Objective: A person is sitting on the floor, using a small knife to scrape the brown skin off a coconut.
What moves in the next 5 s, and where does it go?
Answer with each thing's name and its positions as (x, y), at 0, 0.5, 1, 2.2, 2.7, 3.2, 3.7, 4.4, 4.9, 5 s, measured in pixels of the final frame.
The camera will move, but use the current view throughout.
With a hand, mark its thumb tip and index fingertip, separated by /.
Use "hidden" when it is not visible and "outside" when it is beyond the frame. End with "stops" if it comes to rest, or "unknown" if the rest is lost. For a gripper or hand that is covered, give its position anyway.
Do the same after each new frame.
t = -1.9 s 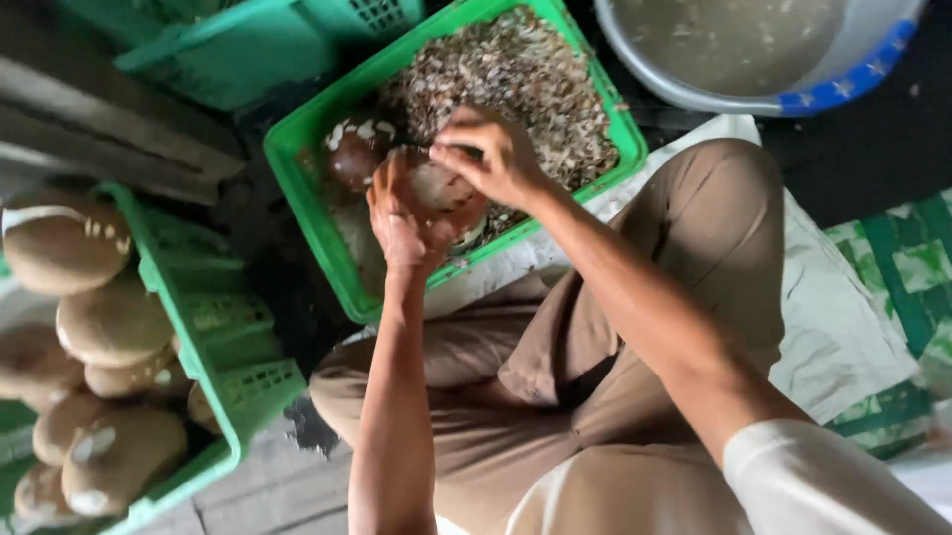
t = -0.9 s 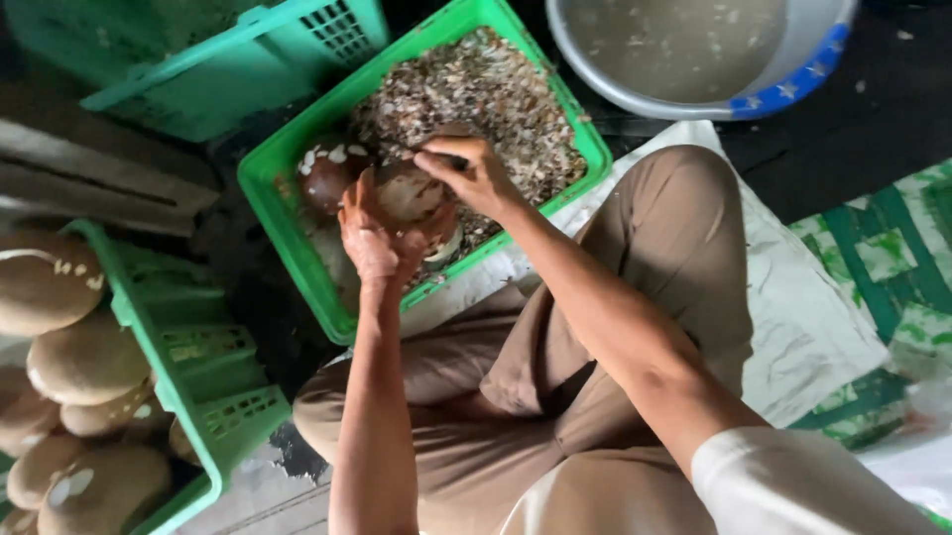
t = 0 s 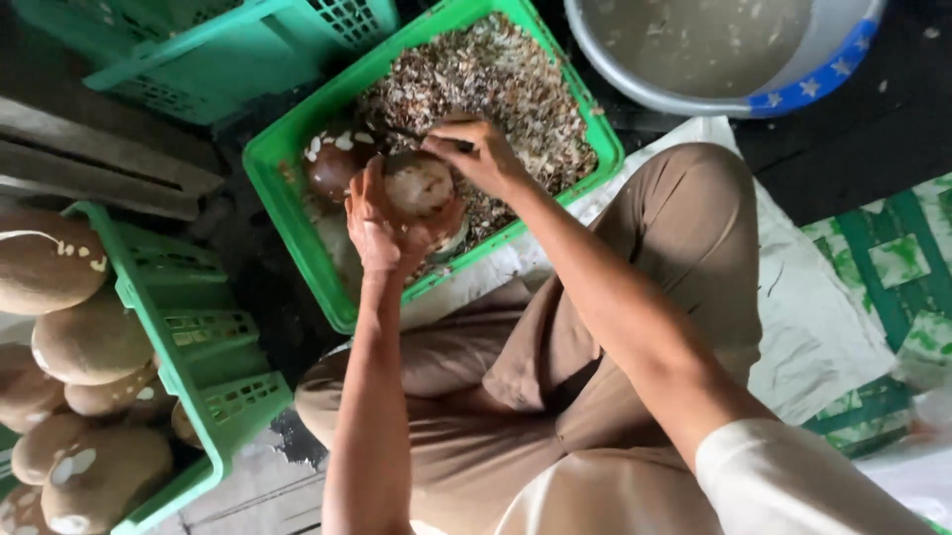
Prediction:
partly peeled coconut: (416, 192) (418, 192) (402, 209) (417, 200) (416, 205) (419, 195) (418, 180) (409, 195) (421, 207) (417, 206)
small knife: (412, 137) (435, 130) (355, 210) (401, 176) (363, 200) (384, 167) (400, 138) (421, 141) (433, 138) (432, 138)
left hand: (444, 222)/(381, 157) (445, 220)/(375, 155) (449, 201)/(386, 171) (456, 215)/(376, 157) (457, 214)/(375, 163) (460, 206)/(376, 162) (455, 208)/(371, 158) (452, 213)/(344, 200) (450, 256)/(389, 152) (459, 234)/(356, 145)
right hand: (419, 155)/(418, 151) (450, 146)/(441, 147) (375, 196)/(377, 193) (422, 175)/(422, 176) (392, 179)/(398, 184) (401, 172)/(403, 171) (420, 156)/(418, 157) (440, 156)/(434, 149) (436, 175)/(438, 155) (439, 174)/(439, 154)

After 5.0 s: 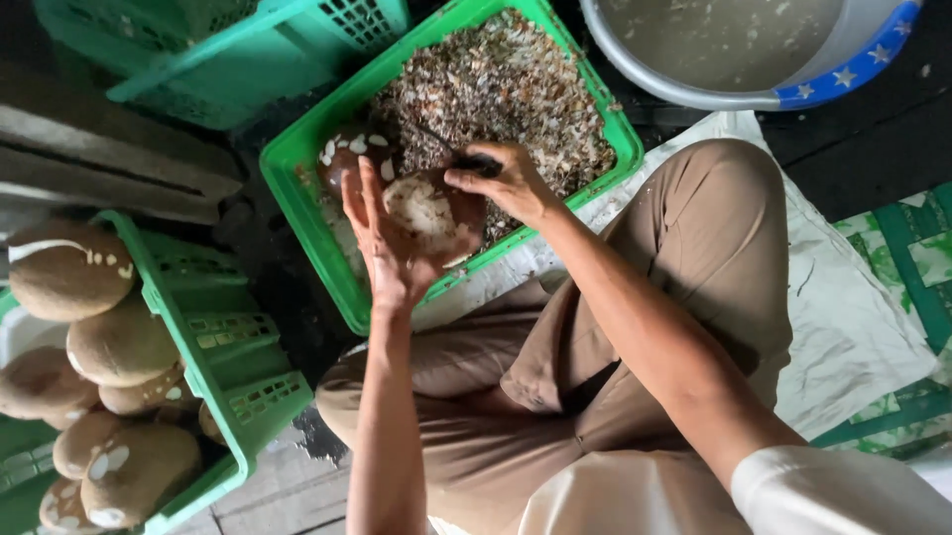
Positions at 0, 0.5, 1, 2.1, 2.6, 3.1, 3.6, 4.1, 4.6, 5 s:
partly peeled coconut: (433, 215) (431, 217) (437, 212) (432, 213) (432, 207) (432, 205) (437, 205) (422, 196) (427, 198) (428, 205)
small knife: (448, 146) (408, 169) (404, 183) (408, 182) (404, 193) (403, 170) (438, 137) (387, 170) (399, 167) (395, 187)
left hand: (476, 243)/(372, 156) (476, 233)/(405, 188) (481, 232)/(404, 190) (467, 228)/(403, 188) (451, 239)/(407, 196) (459, 227)/(402, 187) (467, 235)/(370, 200) (459, 211)/(403, 175) (471, 217)/(410, 182) (467, 215)/(411, 181)
right hand: (455, 182)/(456, 161) (426, 178)/(428, 178) (423, 177)/(435, 180) (428, 172)/(434, 178) (416, 185)/(419, 186) (412, 171)/(415, 173) (450, 153)/(447, 149) (405, 179)/(411, 181) (405, 181)/(411, 184) (420, 177)/(423, 176)

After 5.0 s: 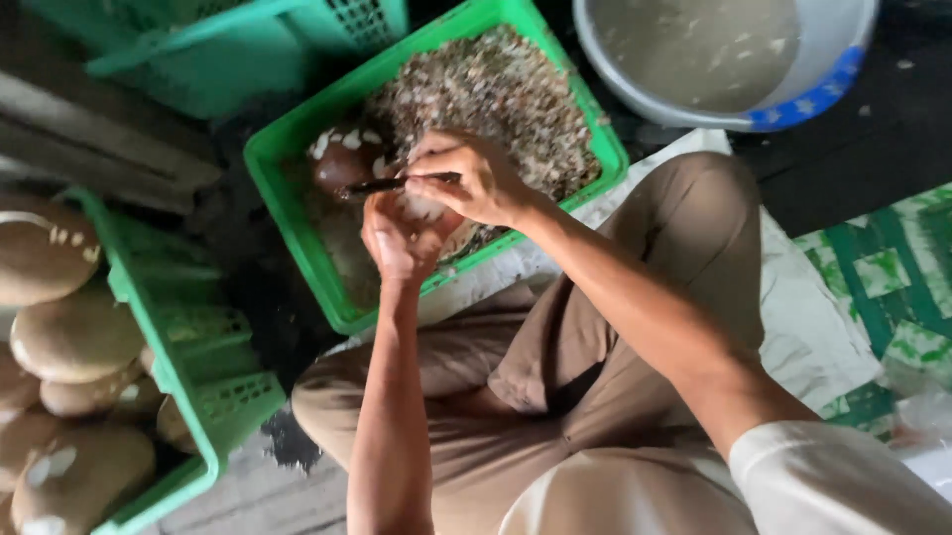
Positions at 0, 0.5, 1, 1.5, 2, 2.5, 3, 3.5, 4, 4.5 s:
small knife: (390, 184) (403, 168) (427, 163) (446, 142) (387, 171) (399, 170) (386, 162) (398, 172) (424, 159) (447, 146)
left hand: (459, 216)/(405, 180) (458, 208)/(401, 173) (458, 217)/(404, 187) (458, 231)/(407, 158) (446, 225)/(404, 185) (464, 216)/(413, 197) (464, 205)/(408, 171) (451, 215)/(404, 166) (457, 217)/(405, 172) (444, 223)/(392, 166)
right hand: (416, 175)/(418, 176) (415, 171)/(420, 172) (430, 184)/(429, 177) (457, 162)/(450, 155) (396, 180)/(400, 186) (405, 174)/(408, 172) (407, 165)/(413, 168) (421, 167)/(430, 175) (433, 171)/(433, 172) (459, 159)/(449, 154)

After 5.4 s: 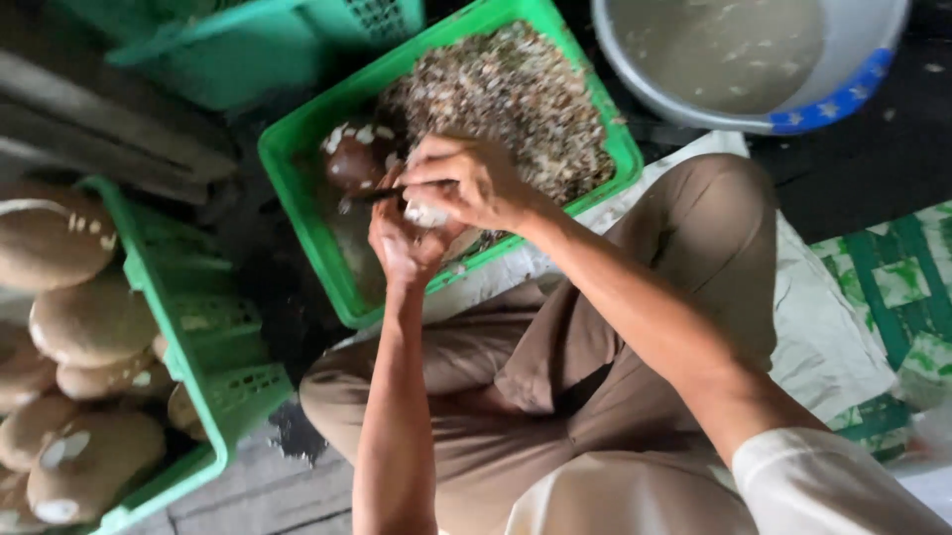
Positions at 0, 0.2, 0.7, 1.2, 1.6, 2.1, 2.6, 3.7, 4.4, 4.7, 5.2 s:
partly peeled coconut: (431, 213) (427, 208) (429, 204) (428, 208) (434, 201) (436, 200) (437, 197) (445, 190) (438, 196) (438, 206) (431, 196)
small knife: (387, 192) (399, 169) (409, 158) (374, 202) (426, 121) (431, 157) (393, 152) (428, 138) (447, 139) (436, 171) (407, 163)
left hand: (465, 216)/(399, 173) (467, 212)/(398, 169) (465, 215)/(395, 171) (467, 215)/(401, 179) (451, 208)/(385, 175) (475, 215)/(402, 160) (472, 210)/(404, 165) (476, 201)/(413, 163) (463, 209)/(373, 147) (471, 211)/(404, 153) (471, 201)/(405, 151)
right hand: (408, 184)/(414, 182) (421, 163)/(423, 164) (429, 158)/(433, 169) (395, 196)/(399, 195) (442, 145)/(436, 150) (444, 166)/(442, 165) (406, 154)/(412, 159) (433, 155)/(435, 158) (462, 156)/(458, 151) (443, 177)/(440, 173) (428, 161)/(432, 164)

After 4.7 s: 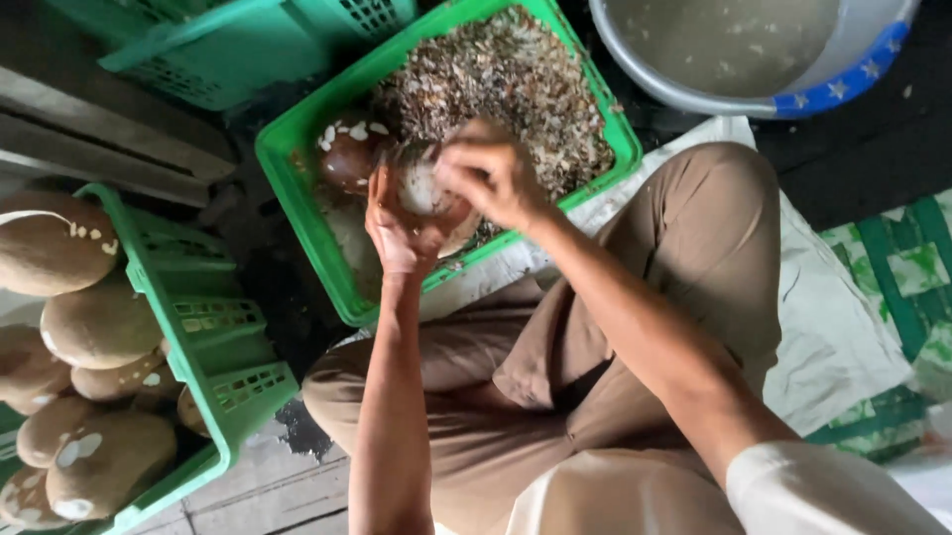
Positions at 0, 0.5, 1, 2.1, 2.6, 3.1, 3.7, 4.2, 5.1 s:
partly peeled coconut: (430, 192) (422, 181) (420, 187) (433, 181) (415, 180) (421, 175) (418, 186) (426, 169) (420, 175)
small knife: (425, 156) (395, 148) (415, 148) (439, 132) (436, 136) (444, 132) (383, 178) (423, 120) (411, 119)
left hand: (464, 197)/(392, 137) (464, 186)/(394, 134) (455, 191)/(391, 149) (476, 205)/(375, 139) (449, 217)/(398, 127) (460, 223)/(399, 129) (465, 207)/(411, 146) (461, 211)/(405, 141) (452, 211)/(386, 138)
right hand: (432, 162)/(430, 157) (416, 146)/(421, 148) (436, 151)/(439, 154) (458, 146)/(445, 140) (445, 160)/(451, 161) (450, 158)/(445, 153) (405, 170)/(405, 166) (438, 137)/(439, 137) (421, 130)/(422, 132)

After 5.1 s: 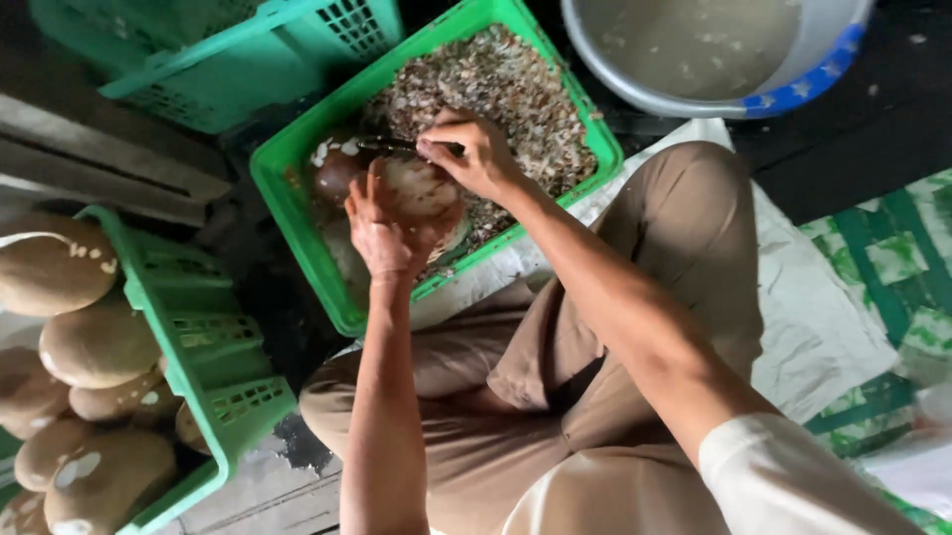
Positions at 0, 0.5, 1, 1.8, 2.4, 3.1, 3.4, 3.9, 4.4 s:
small knife: (403, 144) (409, 148) (408, 146) (429, 144) (397, 152) (432, 157) (408, 175) (429, 153) (458, 127)
left hand: (445, 229)/(380, 162) (431, 226)/(384, 159) (450, 216)/(392, 158) (442, 217)/(380, 152) (444, 218)/(398, 161) (458, 231)/(402, 154) (463, 215)/(400, 154) (453, 222)/(386, 146) (459, 213)/(383, 149)
right hand: (412, 154)/(413, 156) (420, 160)/(418, 158) (420, 154)/(422, 153) (447, 157)/(440, 159) (414, 157)/(413, 154) (440, 162)/(438, 157) (428, 177)/(426, 175) (443, 163)/(438, 165) (470, 153)/(465, 157)

